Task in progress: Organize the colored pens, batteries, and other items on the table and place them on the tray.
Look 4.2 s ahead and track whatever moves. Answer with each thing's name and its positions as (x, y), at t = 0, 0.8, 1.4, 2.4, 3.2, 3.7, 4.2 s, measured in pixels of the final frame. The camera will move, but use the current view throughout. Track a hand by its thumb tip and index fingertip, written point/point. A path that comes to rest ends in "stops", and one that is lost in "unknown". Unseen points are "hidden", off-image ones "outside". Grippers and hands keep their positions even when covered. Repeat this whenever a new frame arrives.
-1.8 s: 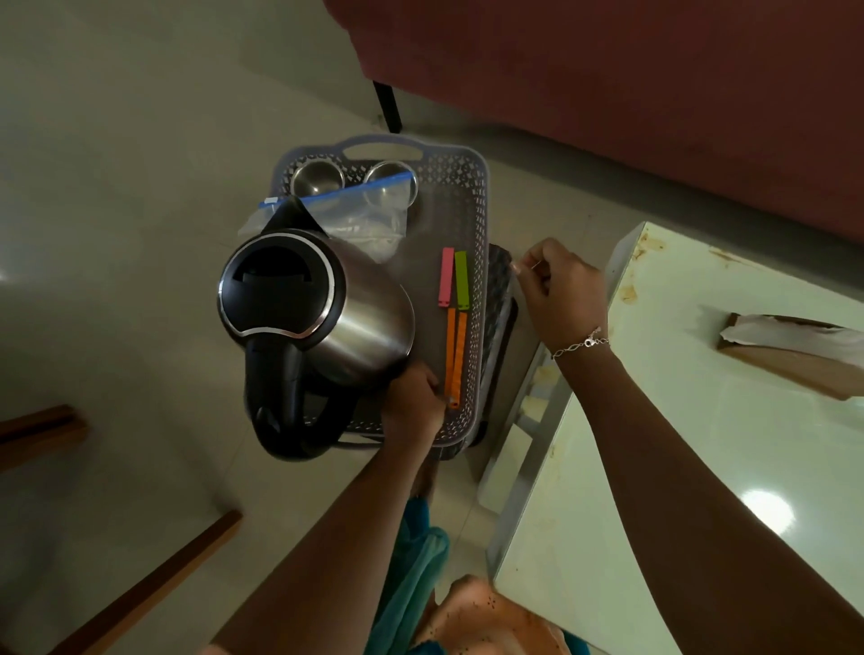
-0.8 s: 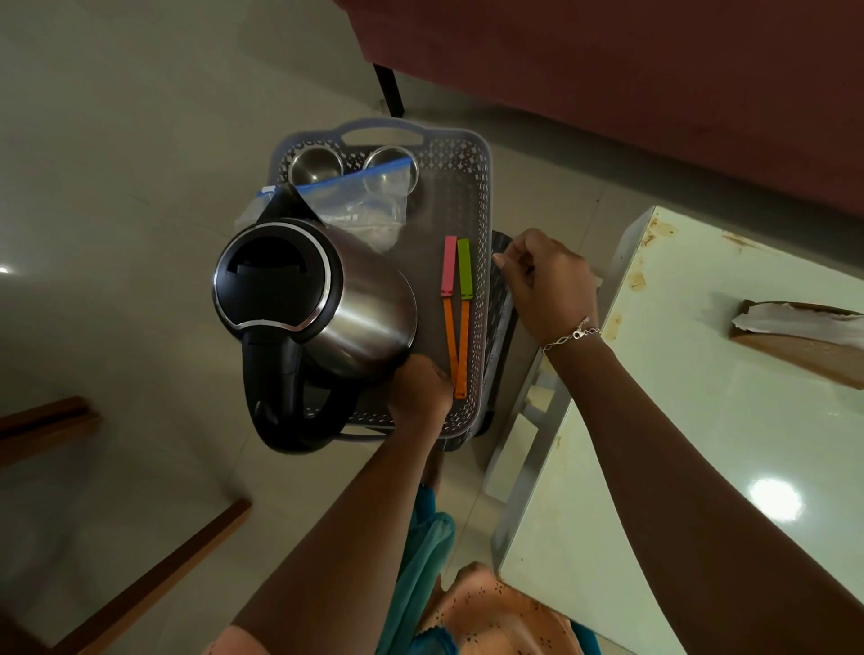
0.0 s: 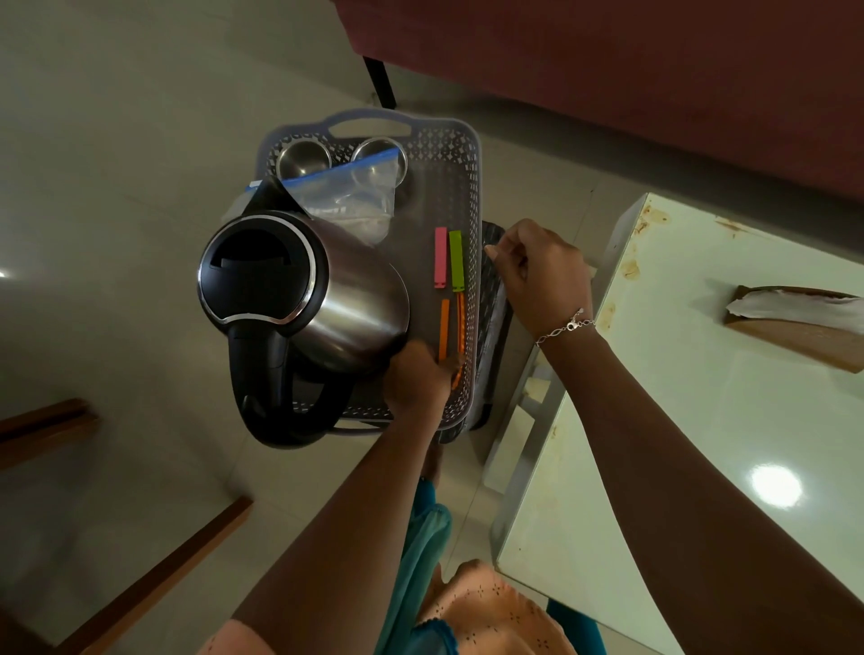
white battery: hidden hidden outside outside outside outside (673, 353)
white battery: hidden hidden outside outside outside outside (855, 420)
left hand: (461, 351)/(437, 359) (509, 323)/(474, 272) outside/(856, 382) outside outside outside (672, 355)/(669, 353)
right hand: (492, 241)/(506, 249) (525, 280)/(545, 221) outside outside outside outside (793, 402)/(788, 399)

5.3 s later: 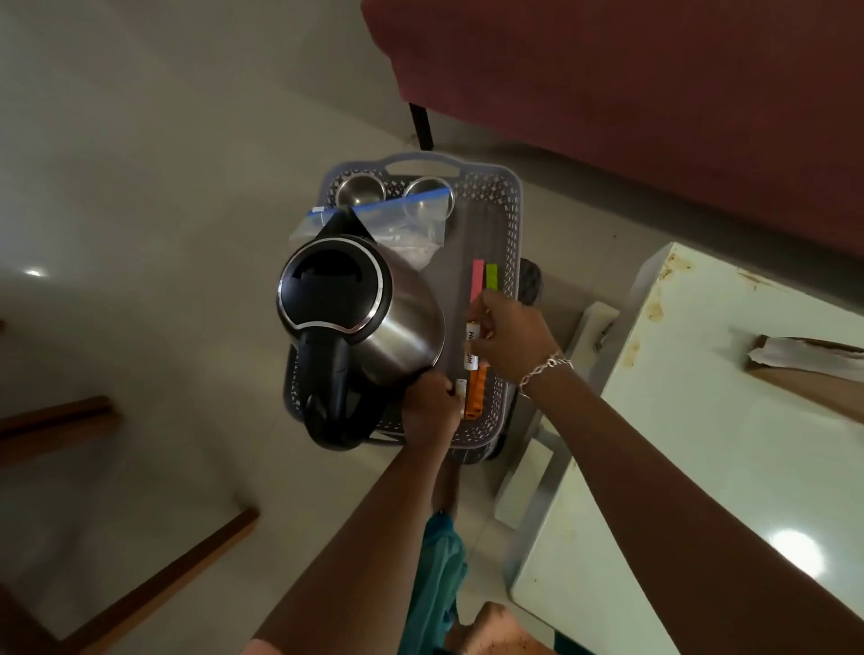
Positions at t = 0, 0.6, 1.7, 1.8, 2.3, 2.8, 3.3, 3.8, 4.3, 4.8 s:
white battery: (460, 390) (445, 394) stops
white battery: (471, 346) (452, 394) (460, 399) stops
left hand: (457, 388)/(451, 392) (439, 395)/(442, 396) (501, 408)/(499, 379) (578, 409)/(573, 369) outside outside outside outside outside outside
right hand: (474, 339)/(467, 320) (453, 363)/(448, 354) (620, 369)/(645, 311) (667, 382)/(703, 323) outside outside outside outside outside outside

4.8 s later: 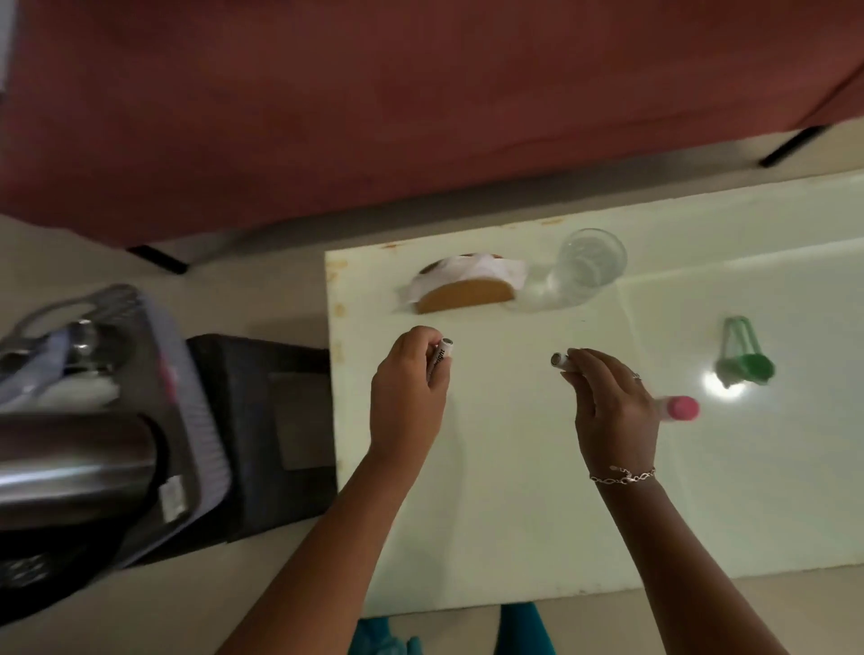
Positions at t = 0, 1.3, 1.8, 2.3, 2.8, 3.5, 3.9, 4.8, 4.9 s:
white battery: (440, 355) hidden (162, 490) (174, 487) (174, 491) (168, 498) stops
white battery: (562, 361) (144, 441) (157, 473) (181, 474) (187, 486) stops
small white bottle with pink cap: (676, 408) (676, 408) (676, 408) (676, 408) (676, 408) (676, 408) (660, 406) (624, 401) (580, 404)
green plastic scoop: (749, 354) (749, 354) (749, 354) (749, 354) (749, 354) (749, 354) (749, 354) (738, 364) (739, 385)
left hand: (429, 354)/(427, 344) (164, 473)/(171, 464) (204, 526)/(184, 514) (179, 512)/(179, 496) (162, 503)/(173, 489) (447, 414)/(406, 353) (629, 440)/(616, 371) (611, 442)/(632, 430) (576, 441)/(602, 420)
right hand: (562, 364)/(560, 356) (185, 435)/(155, 432) (155, 456)/(156, 462) (180, 450)/(169, 460) (162, 450)/(156, 450) (449, 393)/(450, 332) (676, 382)/(712, 333) (744, 375)/(730, 353) (746, 388)/(737, 371)

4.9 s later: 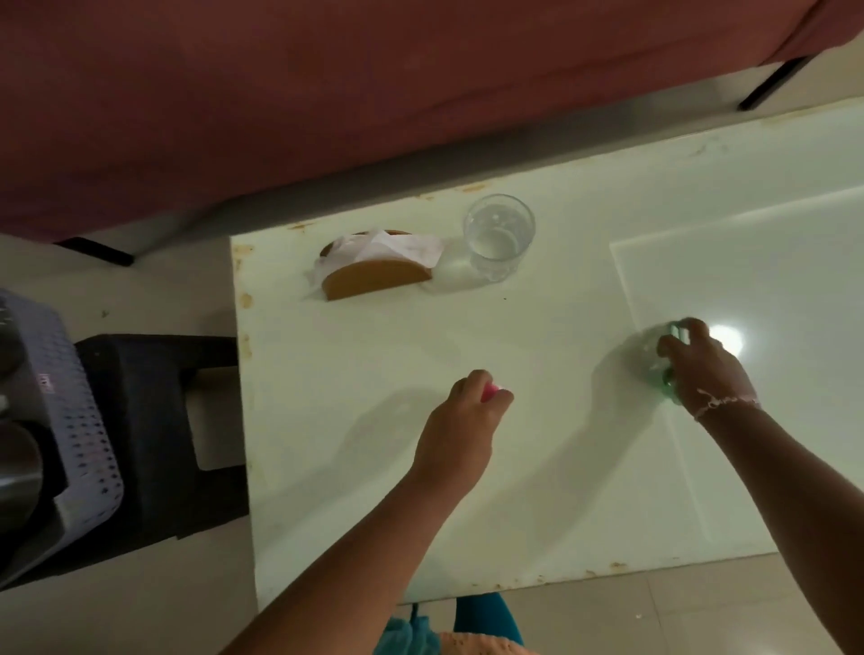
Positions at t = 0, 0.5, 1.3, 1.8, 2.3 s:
small white bottle with pink cap: (490, 393) (80, 415) hidden hidden (40, 470)
green plastic scoop: (672, 362) (482, 416) (35, 399) outside outside
left hand: (480, 436)/(506, 412) (64, 438)/(59, 414) (24, 464)/(26, 449) (73, 505)/(48, 463) (46, 539)/(69, 530)
right hand: (678, 366)/(671, 346) (480, 424)/(482, 420) outside/(50, 388) outside (19, 421)/(25, 416)

